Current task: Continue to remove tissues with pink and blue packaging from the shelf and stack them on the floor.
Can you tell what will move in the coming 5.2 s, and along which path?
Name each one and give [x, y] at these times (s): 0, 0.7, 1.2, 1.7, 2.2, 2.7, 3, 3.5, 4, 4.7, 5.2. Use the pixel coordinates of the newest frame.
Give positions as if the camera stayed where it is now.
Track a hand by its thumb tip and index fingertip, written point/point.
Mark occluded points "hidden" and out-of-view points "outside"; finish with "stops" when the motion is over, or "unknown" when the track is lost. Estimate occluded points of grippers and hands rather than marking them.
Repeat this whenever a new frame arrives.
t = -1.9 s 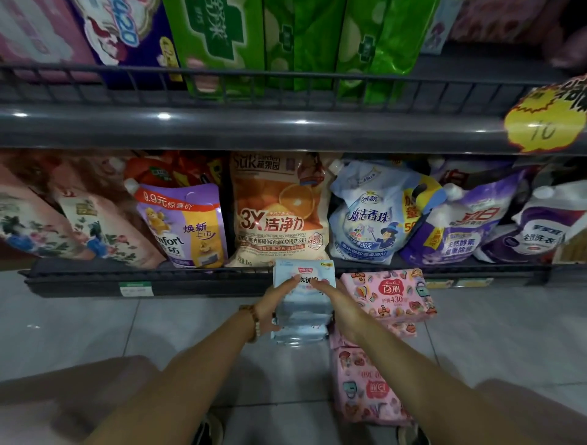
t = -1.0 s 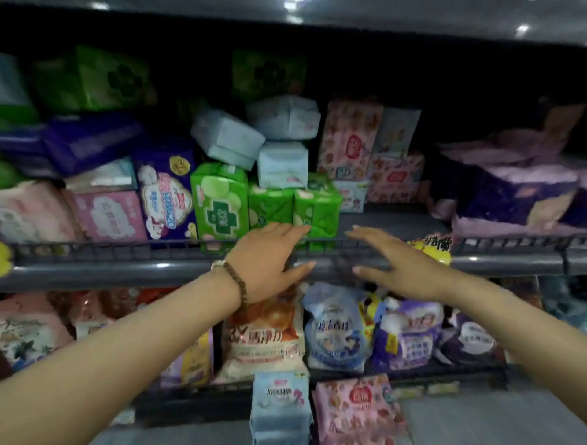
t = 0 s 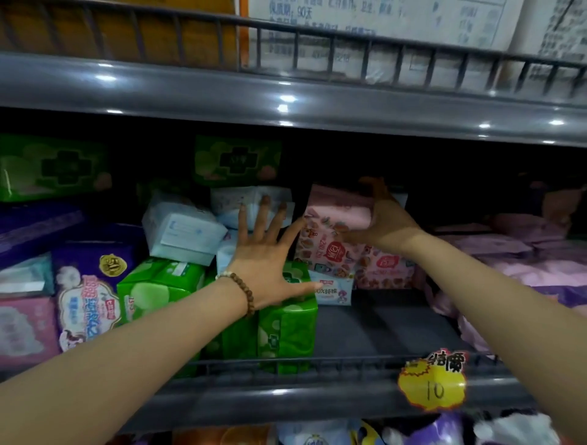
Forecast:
pink patterned tissue pack marked 280 320: [334, 231] outside outside outside outside hidden hidden hidden hidden hidden hidden
light blue tissue pack: [331, 288] [331, 288] [331, 288] [331, 288] [331, 288] [331, 288] [331, 288] [324, 278] [368, 257] [347, 250] [346, 245]
light blue tissue pack: [399, 200] [399, 200] [399, 200] [399, 200] [399, 200] [399, 200] [399, 200] [399, 200] [399, 200] [383, 210] [429, 201]
left hand: [323, 283]/[303, 209] outside/[397, 401] outside outside outside [385, 421]/[381, 354] [348, 313]/[330, 261] [323, 295]/[306, 284] [355, 268]/[325, 227] [349, 245]/[336, 238] [347, 236]/[335, 234]
right hand: [337, 236]/[359, 178] outside/[448, 385] outside outside outside [433, 419]/[427, 365] [368, 301]/[391, 274] [313, 292]/[325, 273] [388, 248]/[378, 247] [368, 218]/[391, 207] [420, 214]/[432, 204]

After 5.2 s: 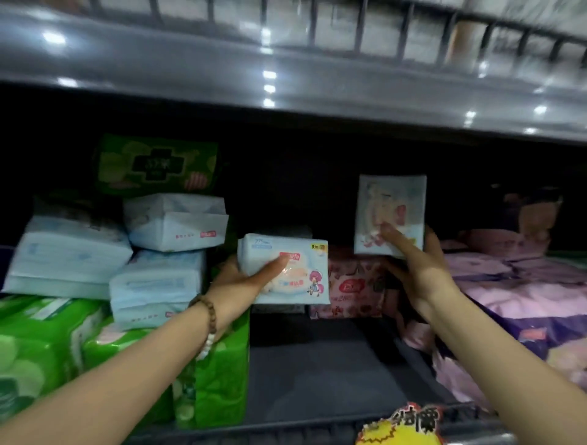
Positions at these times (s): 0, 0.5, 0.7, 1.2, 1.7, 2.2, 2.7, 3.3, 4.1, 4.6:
light blue tissue pack: [285, 270] [247, 362] outside outside hidden hidden hidden hidden hidden hidden
light blue tissue pack: [391, 215] outside outside outside outside outside outside outside stops
left hand: [290, 258]/[282, 254] [239, 326]/[215, 308] outside/[202, 427] outside outside outside outside outside [302, 297]/[279, 270] [305, 301]/[280, 279]
right hand: [380, 229]/[397, 218] outside/[382, 397] outside outside outside outside outside outside [359, 284]/[379, 275] [342, 294]/[369, 284]

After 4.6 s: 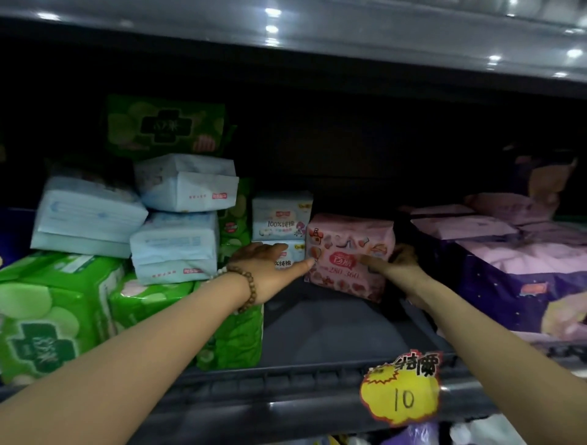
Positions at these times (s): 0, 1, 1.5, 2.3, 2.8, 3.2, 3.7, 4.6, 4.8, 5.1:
pink patterned tissue pack marked 280 360: [349, 257] outside outside outside outside stops
light blue tissue pack: [285, 255] [285, 255] [285, 255] [285, 255] [285, 255] [285, 255] [280, 257] [292, 274] [322, 296] [368, 314]
light blue tissue pack: [282, 216] [282, 216] [282, 216] [282, 216] [282, 216] [282, 216] [283, 217] [289, 221] [305, 233] [327, 257]
left hand: [314, 260]/[289, 242] outside outside outside [296, 403]/[285, 324] [270, 245]/[249, 170] [266, 248]/[242, 195] [263, 252]/[238, 205] [286, 252]/[257, 213] [365, 299]/[328, 254]
right hand: [349, 255]/[375, 248] outside outside outside outside/[384, 390] [320, 259]/[347, 241] [286, 226]/[298, 227] [300, 232]/[308, 237] [333, 252]/[338, 263] [370, 245]/[371, 270]

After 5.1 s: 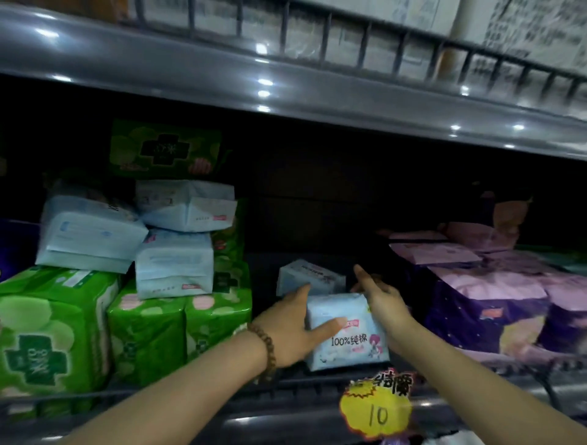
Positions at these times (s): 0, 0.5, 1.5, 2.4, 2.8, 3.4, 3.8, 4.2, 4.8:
light blue tissue pack: [347, 332] [331, 338] [339, 354] outside outside outside outside stops
light blue tissue pack: [311, 278] [318, 281] [348, 302] outside outside outside outside stops
left hand: [344, 319]/[312, 275] [318, 256]/[280, 254] [353, 274]/[321, 290] outside outside outside outside [74, 370]/[83, 280] [93, 256]/[115, 198]
right hand: [351, 268]/[351, 291] [331, 267]/[330, 283] [355, 275]/[346, 284] outside outside outside outside [179, 359]/[226, 298] [172, 192]/[223, 180]

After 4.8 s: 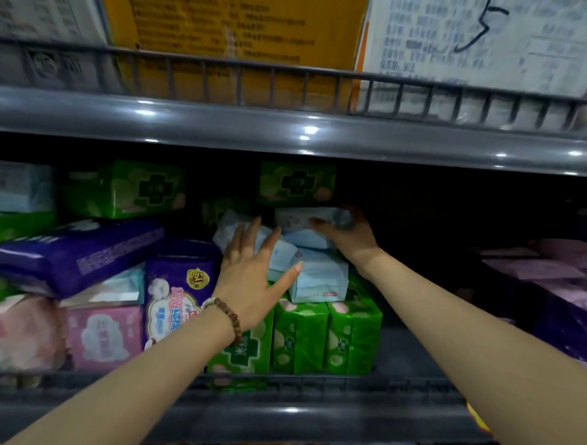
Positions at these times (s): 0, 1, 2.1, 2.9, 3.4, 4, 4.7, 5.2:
light blue tissue pack: [252, 243] [234, 266] outside outside hidden outside outside hidden
light blue tissue pack: [319, 275] [310, 274] [406, 427] outside outside outside outside hidden
light blue tissue pack: [310, 227] hidden [261, 252] stops
left hand: [298, 267]/[279, 223] [235, 242]/[228, 244] [278, 413]/[281, 393] outside outside outside outside outside
right hand: [310, 217]/[339, 205] [305, 261]/[304, 254] outside/[388, 393] outside outside outside outside outside

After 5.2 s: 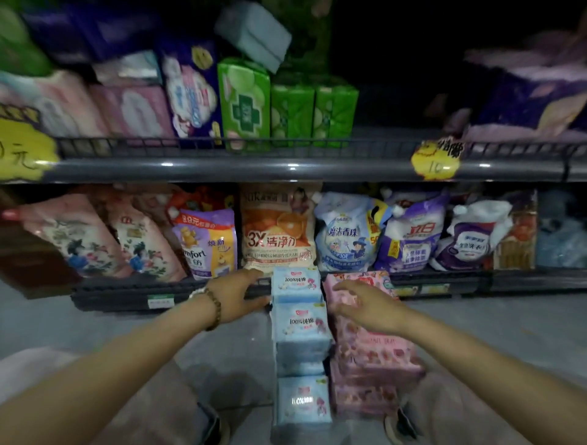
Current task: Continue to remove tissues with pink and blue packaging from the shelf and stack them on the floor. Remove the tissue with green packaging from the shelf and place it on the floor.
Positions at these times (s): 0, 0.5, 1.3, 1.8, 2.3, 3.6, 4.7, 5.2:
light blue tissue pack: [254, 35] [254, 35] [276, 33] [325, 105] [339, 188] [306, 378] hidden hidden
green tissue pack: outside outside outside outside outside outside outside [338, 46]
left hand: [273, 296]/[268, 271] [277, 83]/[263, 40] outside [305, 80]/[302, 70] [286, 152]/[325, 178] [298, 372]/[289, 388] [291, 161]/[285, 138] [320, 33]/[295, 20]
right hand: [329, 302]/[329, 284] [323, 101]/[330, 82] [293, 12]/[301, 21] [367, 67]/[328, 99] [369, 150]/[345, 166] [315, 371]/[315, 378] [340, 160]/[343, 142] [345, 35]/[399, 4]

